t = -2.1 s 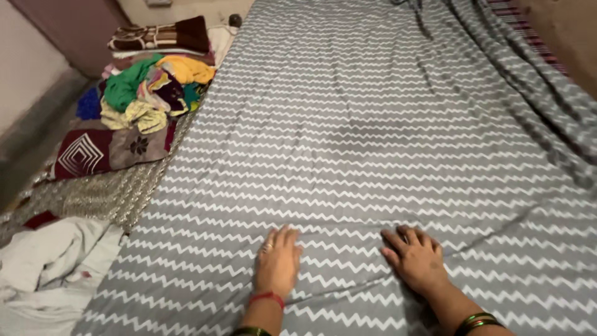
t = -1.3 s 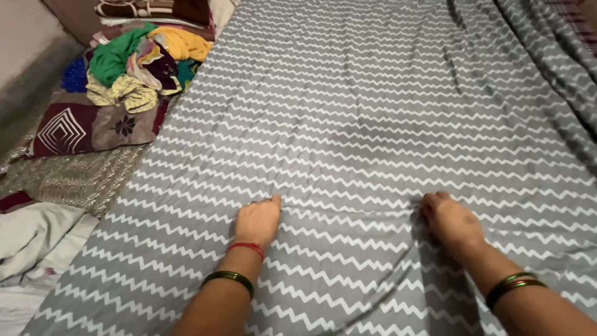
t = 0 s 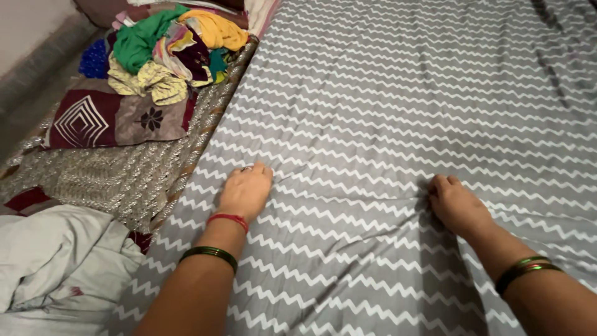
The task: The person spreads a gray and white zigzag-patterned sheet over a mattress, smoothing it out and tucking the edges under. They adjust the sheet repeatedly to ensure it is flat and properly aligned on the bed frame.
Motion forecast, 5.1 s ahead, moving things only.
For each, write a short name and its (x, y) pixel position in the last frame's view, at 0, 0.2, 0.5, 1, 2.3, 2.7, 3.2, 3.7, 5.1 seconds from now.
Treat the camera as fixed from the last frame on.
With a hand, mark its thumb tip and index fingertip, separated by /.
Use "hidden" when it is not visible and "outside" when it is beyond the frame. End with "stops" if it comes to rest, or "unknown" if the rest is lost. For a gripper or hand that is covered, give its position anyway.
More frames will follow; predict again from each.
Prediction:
gray and white zigzag bedsheet: (401, 154) (403, 151) (399, 150) (395, 131) (441, 137) (466, 131) (490, 143) (568, 153) outside
left hand: (261, 182)/(264, 179) (260, 172)/(262, 166) (263, 169)/(258, 168) (209, 160)/(208, 160) (316, 223)/(304, 189) (349, 279)/(330, 243) outside/(589, 305) outside outside
right hand: (431, 195)/(436, 187) (429, 197)/(437, 188) (423, 195)/(439, 190) (375, 156)/(377, 146) (348, 268)/(350, 234) (509, 253)/(522, 223) outside outside outside

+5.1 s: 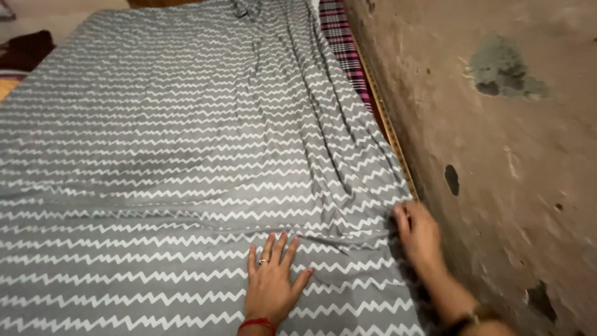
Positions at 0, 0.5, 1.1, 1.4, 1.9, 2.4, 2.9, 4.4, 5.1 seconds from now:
gray and white zigzag bedsheet: (187, 168) (179, 179) (189, 178) (193, 174) (189, 174) (197, 157) (192, 169) (47, 257) (47, 257)
left hand: (309, 270)/(295, 236) (315, 263)/(298, 232) (314, 255)/(300, 237) (259, 174)/(259, 169) (248, 164)/(249, 160) (320, 204)/(301, 173) (335, 256)/(324, 224) outside unknown
right hand: (398, 208)/(399, 207) (385, 152)/(383, 155) (345, 189)/(350, 185) (349, 181)/(355, 181) (351, 184)/(362, 187) (350, 190)/(358, 190) (347, 263)/(348, 233) outside outside

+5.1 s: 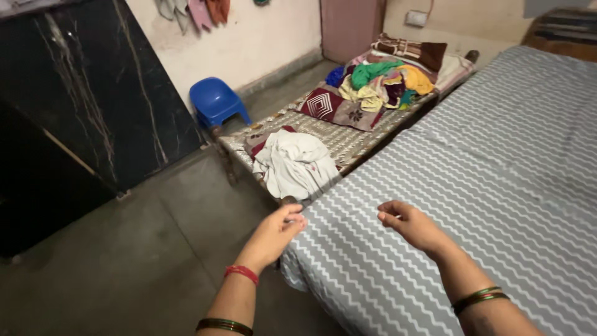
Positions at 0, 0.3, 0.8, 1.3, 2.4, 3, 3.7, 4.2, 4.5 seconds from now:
left hand: (304, 224)/(301, 209) (267, 182)/(269, 172) (262, 141)/(269, 134) (337, 112)/(346, 112) (386, 168)/(407, 179) (428, 133)/(442, 145) (440, 128)/(453, 139) (461, 101)/(472, 110) (479, 82)/(488, 90)
right hand: (380, 215)/(380, 210) (341, 179)/(343, 178) (308, 149)/(316, 150) (378, 152)/(387, 158) (397, 220)/(410, 234) (424, 167)/(434, 184) (456, 164)/(463, 180) (477, 135)/(484, 150) (480, 118)/(484, 132)

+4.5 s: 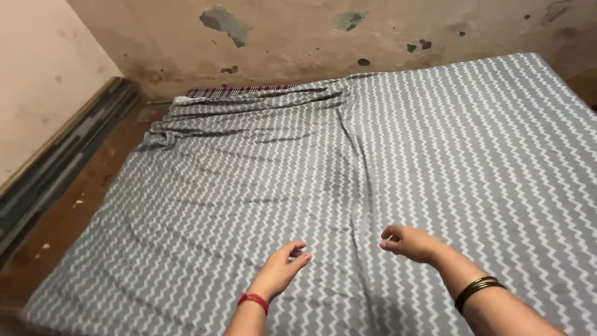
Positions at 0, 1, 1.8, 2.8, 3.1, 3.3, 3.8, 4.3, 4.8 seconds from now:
gray and white zigzag bedsheet: (336, 187) (336, 187) (332, 169) (348, 200) (352, 197) (351, 200) (343, 201) (343, 199) (349, 202)
left hand: (309, 256)/(304, 244) (243, 224)/(243, 216) (251, 192)/(257, 178) (276, 165)/(276, 161) (275, 161)/(277, 160) (272, 170)/(274, 162) (266, 235)/(268, 231) (253, 241)/(253, 239) (247, 258)/(260, 242)
right hand: (382, 243)/(385, 238) (326, 212)/(333, 214) (280, 199)/(298, 189) (277, 198)/(283, 195) (276, 198)/(281, 197) (273, 201)/(280, 197) (276, 248)/(284, 248) (268, 253)/(273, 254) (266, 282)/(277, 279)

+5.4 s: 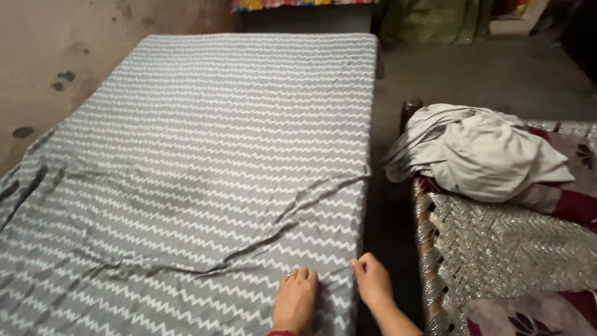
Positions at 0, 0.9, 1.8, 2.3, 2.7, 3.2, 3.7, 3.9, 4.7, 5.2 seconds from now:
gray and white zigzag bedsheet: (201, 187) (199, 189) (168, 218) (113, 298) outside outside outside outside (123, 321) (139, 295)
left hand: (311, 289)/(312, 280) (303, 306)/(292, 299) outside/(224, 307) outside outside outside outside outside outside outside
right hand: (353, 259)/(361, 267) (347, 261)/(350, 255) (243, 311)/(237, 298) outside outside outside outside outside outside outside

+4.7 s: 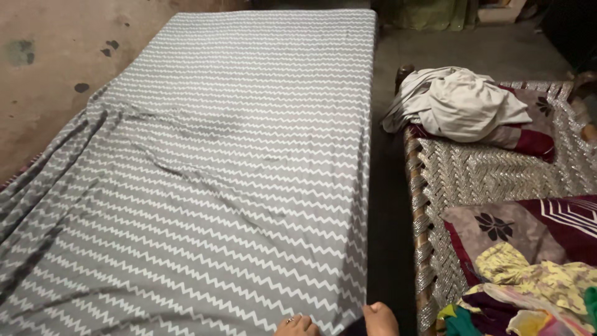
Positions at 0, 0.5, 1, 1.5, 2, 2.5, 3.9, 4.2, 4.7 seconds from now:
gray and white zigzag bedsheet: (215, 149) (225, 131) (246, 112) (252, 104) (249, 107) (228, 135) (162, 182) (170, 178) (150, 199)
left hand: (316, 331)/(310, 329) (323, 249)/(313, 244) (347, 204)/(339, 199) (344, 200)/(343, 200) (341, 199)/(333, 200) (211, 253)/(199, 255) outside outside outside
right hand: (362, 303)/(366, 312) (366, 242)/(367, 248) (359, 189)/(356, 197) (375, 185)/(375, 190) (377, 187)/(383, 187) (277, 230)/(275, 215) (209, 326)/(205, 321) (200, 331)/(202, 324) outside

